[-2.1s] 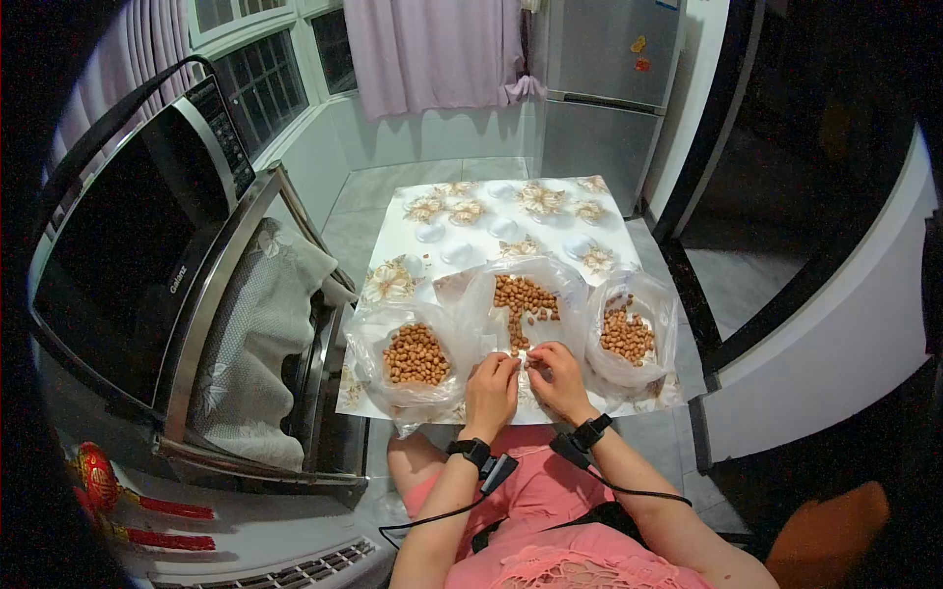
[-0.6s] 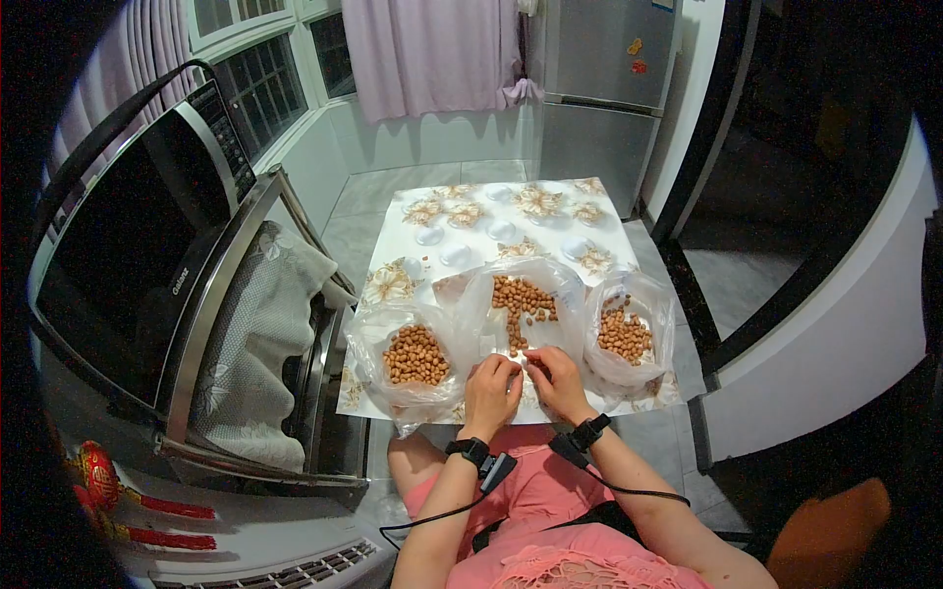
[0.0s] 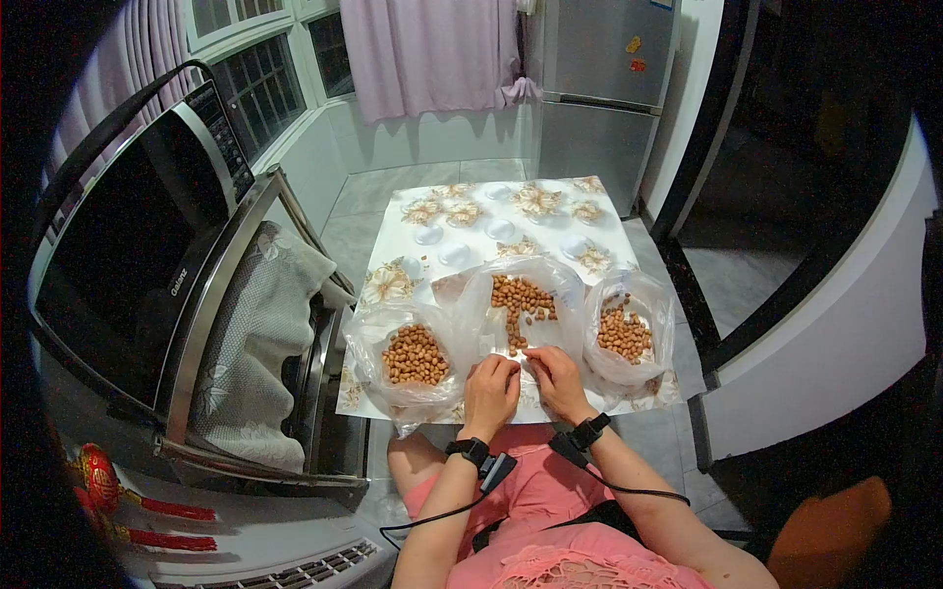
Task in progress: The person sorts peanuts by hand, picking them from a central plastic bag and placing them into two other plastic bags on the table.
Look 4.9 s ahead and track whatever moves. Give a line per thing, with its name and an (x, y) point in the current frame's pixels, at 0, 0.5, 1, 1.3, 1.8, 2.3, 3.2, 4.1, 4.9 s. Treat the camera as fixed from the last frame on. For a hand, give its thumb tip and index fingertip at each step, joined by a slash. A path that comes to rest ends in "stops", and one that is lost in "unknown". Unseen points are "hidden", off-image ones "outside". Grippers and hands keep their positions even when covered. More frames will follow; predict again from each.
single peanut: (525, 358) (526, 359) (526, 359) (526, 362) (535, 362) (624, 330) hidden hidden hidden
right hand: (533, 364)/(527, 353) (534, 369)/(528, 354) (534, 365)/(531, 355) (532, 367)/(534, 361) (535, 368)/(536, 359) (623, 341)/(627, 329) (528, 363)/(525, 350) (528, 369)/(527, 359) (526, 373)/(524, 362)

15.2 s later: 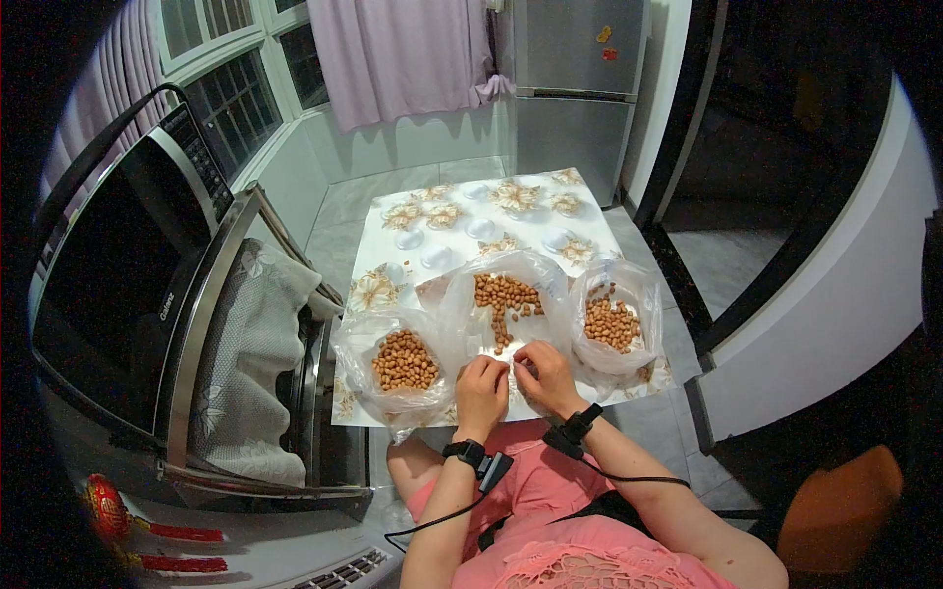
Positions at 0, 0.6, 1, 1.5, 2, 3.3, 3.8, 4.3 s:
right hand: (518, 366)/(522, 361) (518, 364)/(518, 355) (519, 366)/(520, 359) (520, 363)/(521, 356) (521, 359)/(520, 350) (593, 345)/(600, 336) (523, 373)/(527, 362) (525, 373)/(533, 369)

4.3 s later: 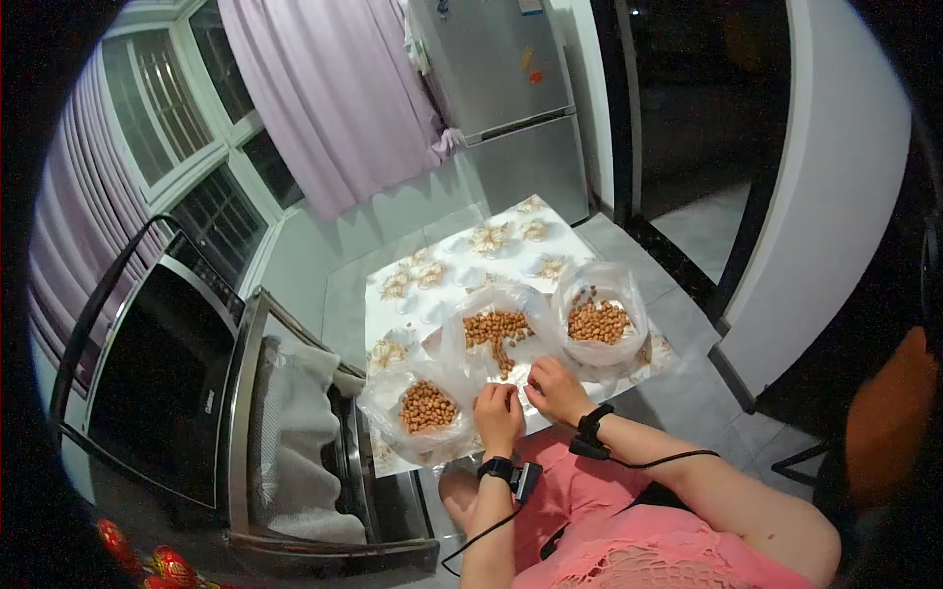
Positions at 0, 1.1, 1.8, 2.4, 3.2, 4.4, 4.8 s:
single peanut: (529, 378) (578, 343) hidden hidden hidden hidden hidden
single peanut: hidden hidden (504, 370) (513, 377) (525, 385) stops
right hand: (529, 388)/(536, 382) (576, 350)/(580, 342) (516, 381)/(508, 372) (534, 385)/(531, 375) (610, 377)/(600, 365) (633, 331)/(626, 321) (609, 345)/(597, 325)

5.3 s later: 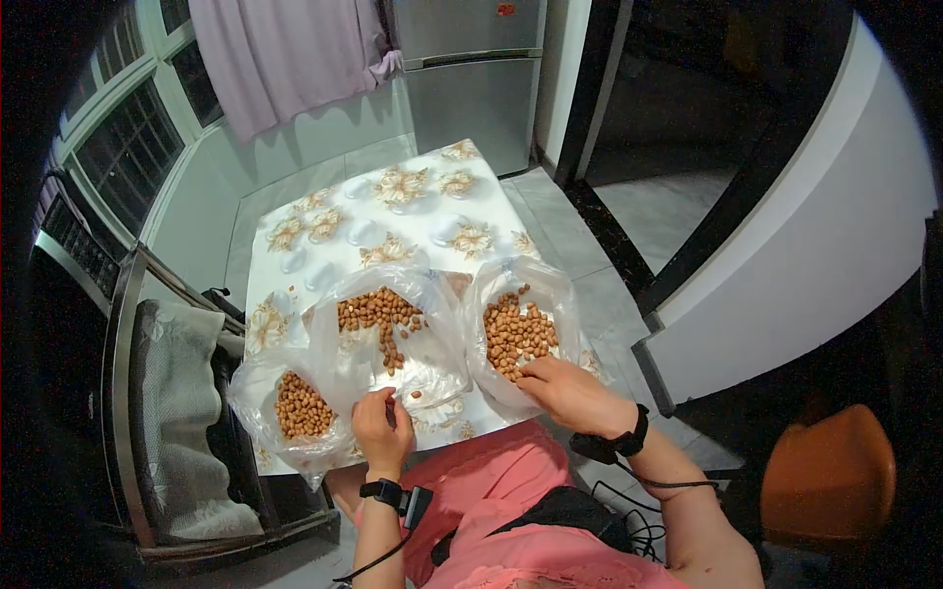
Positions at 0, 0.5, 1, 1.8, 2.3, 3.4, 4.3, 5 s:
right hand: (539, 398)/(526, 386) (539, 399)/(528, 388) (522, 357)/(521, 350) (533, 372)/(526, 361) (566, 338)/(559, 328) (538, 319)/(533, 312) (547, 335)/(548, 330) (523, 302)/(521, 294)

